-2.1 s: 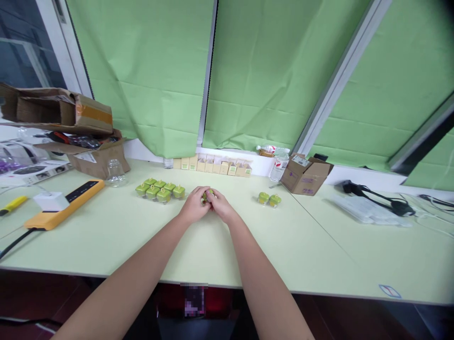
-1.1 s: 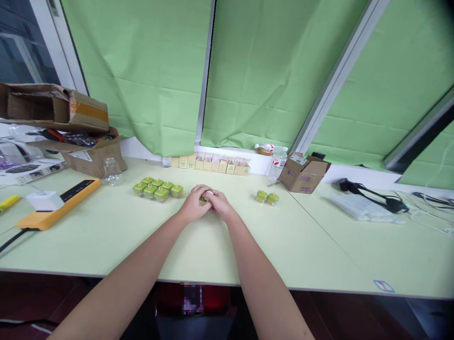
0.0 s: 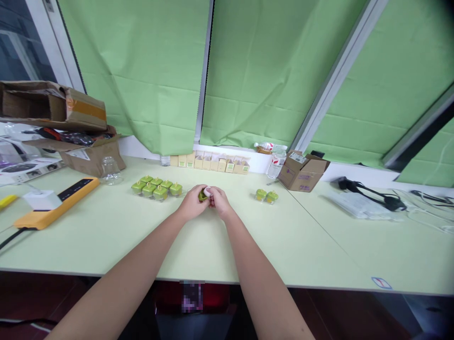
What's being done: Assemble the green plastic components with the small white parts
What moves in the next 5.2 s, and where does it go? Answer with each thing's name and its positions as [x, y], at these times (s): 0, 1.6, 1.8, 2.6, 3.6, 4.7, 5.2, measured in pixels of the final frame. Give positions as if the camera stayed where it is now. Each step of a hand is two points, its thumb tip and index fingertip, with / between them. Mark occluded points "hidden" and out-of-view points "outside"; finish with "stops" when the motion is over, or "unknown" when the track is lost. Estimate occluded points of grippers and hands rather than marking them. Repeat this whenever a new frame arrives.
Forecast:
right hand: [208, 189]/[207, 193] [207, 190]/[205, 193] [207, 190]/[206, 193] [215, 184]/[212, 190] [207, 190]/[206, 188] [212, 198]/[213, 193] [205, 196]/[203, 196]

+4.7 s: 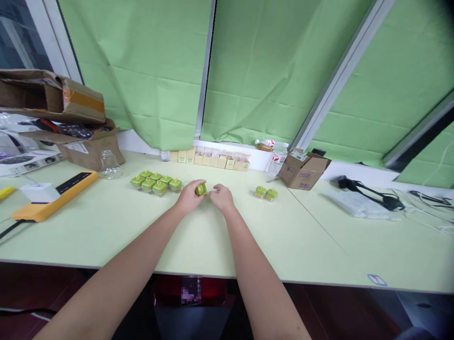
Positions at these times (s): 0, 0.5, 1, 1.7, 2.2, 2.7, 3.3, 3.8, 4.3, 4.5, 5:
left hand: [204, 194]/[207, 182] [201, 197]/[209, 184] [205, 196]/[211, 184] [206, 201]/[206, 191] [206, 202]/[207, 194] [192, 188]/[197, 191] [194, 192]/[196, 195] [195, 187]/[202, 185] [194, 187]/[201, 186] stops
right hand: [211, 194]/[212, 189] [204, 191]/[202, 192] [205, 191]/[205, 192] [224, 189]/[224, 189] [227, 198]/[227, 194] [222, 197]/[227, 195] [222, 197]/[225, 195] [225, 189]/[225, 189] [224, 190]/[224, 190] [224, 190]/[224, 190] [224, 196]/[225, 195]

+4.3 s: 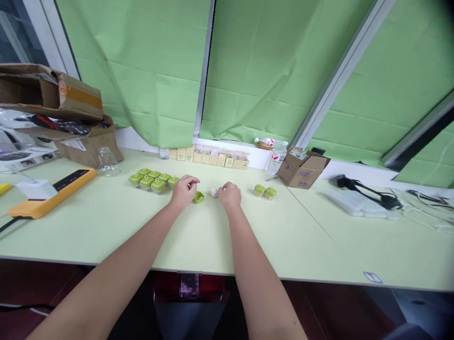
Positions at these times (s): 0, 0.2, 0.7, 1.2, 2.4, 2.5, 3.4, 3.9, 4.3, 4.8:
green plastic lid: [199, 197] [199, 197] [199, 197] [199, 197] [199, 197] [199, 197] [208, 197] [204, 194] [204, 198] [204, 199]
left hand: [193, 184]/[200, 184] [191, 186]/[199, 185] [191, 187]/[199, 187] [193, 187]/[200, 188] [203, 189]/[205, 193] [203, 189]/[205, 194] [213, 204]/[210, 195] [209, 202]/[213, 194] stops
right hand: [223, 189]/[223, 188] [223, 189]/[223, 188] [222, 194]/[223, 193] [224, 187]/[223, 191] [226, 183]/[228, 187] [227, 182]/[229, 187] [225, 190]/[226, 190] [209, 192]/[210, 192] [210, 196]/[207, 197] [209, 198]/[205, 198]

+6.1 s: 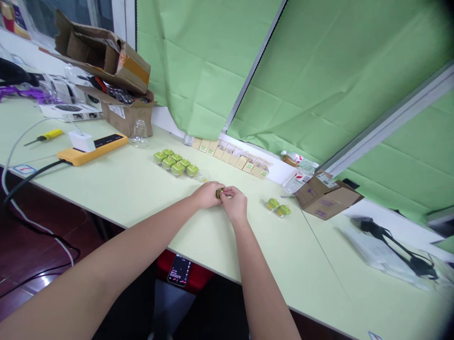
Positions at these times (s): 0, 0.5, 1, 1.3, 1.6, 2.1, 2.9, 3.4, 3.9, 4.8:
left hand: [221, 199]/[224, 197] [222, 202]/[225, 199] [222, 199]/[225, 197] [224, 200]/[227, 198] [225, 201]/[229, 196] [225, 201]/[232, 195] [227, 203]/[233, 196] [227, 203]/[233, 196] [222, 194]/[224, 186] [227, 195]/[221, 191]
right hand: [222, 193]/[222, 192] [223, 197]/[220, 196] [224, 193]/[225, 193] [224, 194]/[226, 194] [223, 194]/[224, 194] [224, 194]/[227, 194] [225, 198]/[228, 195] [224, 194]/[228, 196] [226, 199]/[228, 189] [229, 192]/[233, 189]

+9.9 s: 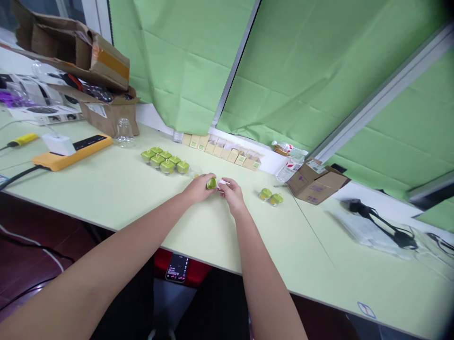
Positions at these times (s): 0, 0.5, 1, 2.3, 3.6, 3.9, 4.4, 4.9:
small white ball-shaped part: [221, 182] [222, 184] [232, 181] [216, 183] [213, 184] [217, 180] [214, 181] [212, 182]
left hand: [217, 189]/[217, 179] [213, 190]/[218, 176] [214, 188]/[219, 177] [211, 190]/[220, 181] [210, 191]/[217, 183] [214, 181]/[217, 176] [215, 177]/[217, 177] [213, 180]/[216, 180]
right hand: [219, 184]/[222, 180] [221, 186]/[221, 182] [235, 180]/[233, 179] [215, 187]/[217, 179] [212, 187]/[211, 182] [216, 182]/[218, 179] [213, 183]/[216, 179] [211, 186]/[210, 180]

